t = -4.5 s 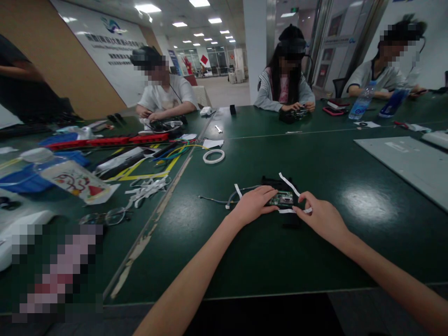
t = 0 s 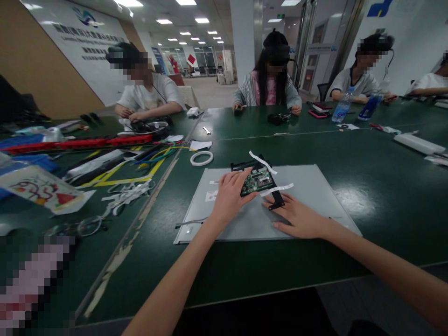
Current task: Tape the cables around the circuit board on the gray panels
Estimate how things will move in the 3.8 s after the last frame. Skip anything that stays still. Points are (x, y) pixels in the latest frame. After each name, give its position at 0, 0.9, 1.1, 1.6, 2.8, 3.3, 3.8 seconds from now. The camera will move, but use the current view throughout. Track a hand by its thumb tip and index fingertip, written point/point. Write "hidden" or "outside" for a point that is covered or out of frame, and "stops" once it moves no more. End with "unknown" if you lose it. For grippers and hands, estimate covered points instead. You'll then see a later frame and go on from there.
circuit board in black frame with cables: (256, 180) (265, 195) (264, 195) (263, 193) (266, 192) stops
white tape strip: (263, 162) (271, 181) (271, 180) (270, 180) (267, 177) (274, 179) (273, 177)
white tape strip: (277, 189) (281, 205) stops
left hand: (256, 193)/(252, 170) (265, 206)/(263, 194) (264, 207)/(263, 193) (262, 205)/(263, 191) (262, 204)/(262, 196) (268, 182)/(271, 179) (262, 179)/(268, 175)
right hand: (276, 228)/(265, 208) (289, 188)/(282, 184) (288, 189)/(281, 184) (280, 183)/(275, 177) (278, 185)/(273, 180) (279, 184)/(274, 180) (278, 181)/(275, 177)

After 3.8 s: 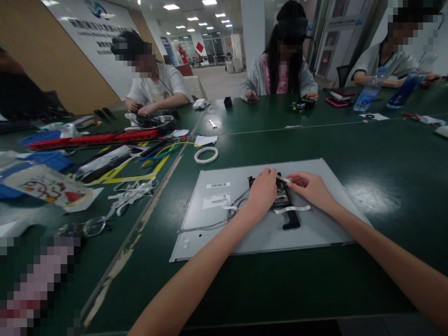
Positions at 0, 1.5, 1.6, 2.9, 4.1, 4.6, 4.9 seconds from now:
right hand: (289, 184)/(286, 179) (289, 181)/(289, 177) (289, 181)/(289, 177) (289, 180)/(286, 179) (290, 186)/(286, 185) (292, 190)/(284, 186) (293, 185)/(290, 190)

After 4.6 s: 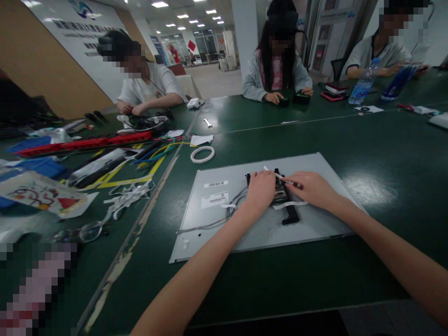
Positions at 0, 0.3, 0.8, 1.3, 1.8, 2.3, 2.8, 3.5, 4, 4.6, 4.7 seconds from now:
right hand: (290, 186)/(282, 182) (291, 181)/(288, 186) (290, 185)/(287, 187) (295, 188)/(288, 188) (292, 185)/(284, 183) (289, 180)/(282, 181) (289, 182)/(282, 182) (288, 181)/(284, 182) (302, 185)/(296, 186) (297, 205)/(298, 206) (297, 206)/(297, 206)

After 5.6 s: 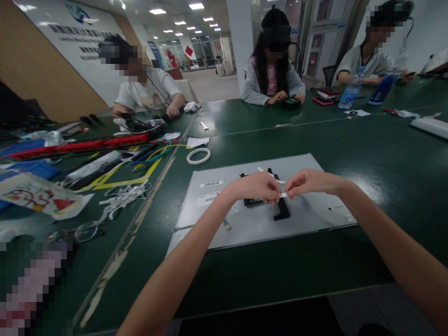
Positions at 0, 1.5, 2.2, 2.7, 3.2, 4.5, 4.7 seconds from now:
white tape strip: (282, 195) (283, 202) (285, 203) (282, 204) (277, 211) stops
white tape strip: (223, 204) (223, 204) (223, 204) (223, 204) (223, 204) (222, 211) (226, 213)
left hand: (280, 199)/(280, 204) (277, 204)/(275, 202) (269, 206)/(270, 202) (267, 207)/(268, 204) (236, 186)/(227, 193) (220, 217)/(220, 209) (223, 208)/(222, 206)
right hand: (291, 198)/(288, 199) (289, 202)/(290, 204) (295, 201)/(300, 198) (292, 203)/(295, 200) (295, 198)/(297, 197) (272, 198)/(275, 197) (272, 197)/(275, 196)

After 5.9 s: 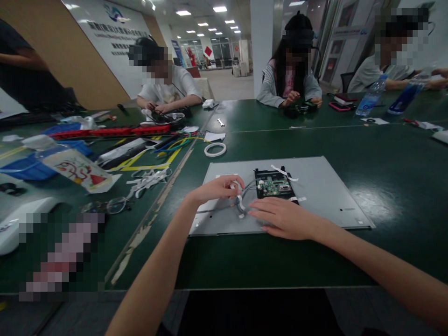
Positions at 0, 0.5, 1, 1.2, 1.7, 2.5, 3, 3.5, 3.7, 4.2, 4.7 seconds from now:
left hand: (242, 193)/(245, 190) (244, 195)/(246, 192) (242, 198)/(242, 197) (241, 198)/(240, 200) (238, 197)/(238, 198) (231, 198)/(232, 191) (225, 193)/(224, 190) (233, 198)/(232, 201) (238, 198)/(232, 202) (238, 199)/(231, 202) (233, 200)/(229, 201)
right hand: (265, 230)/(250, 217) (263, 236)/(248, 218) (258, 245)/(243, 219) (258, 244)/(243, 220) (258, 244)/(244, 222) (258, 244)/(244, 223) (258, 245)/(244, 224) (258, 245)/(244, 223) (258, 245)/(244, 223) (256, 244)/(242, 223) (252, 239)/(238, 222)

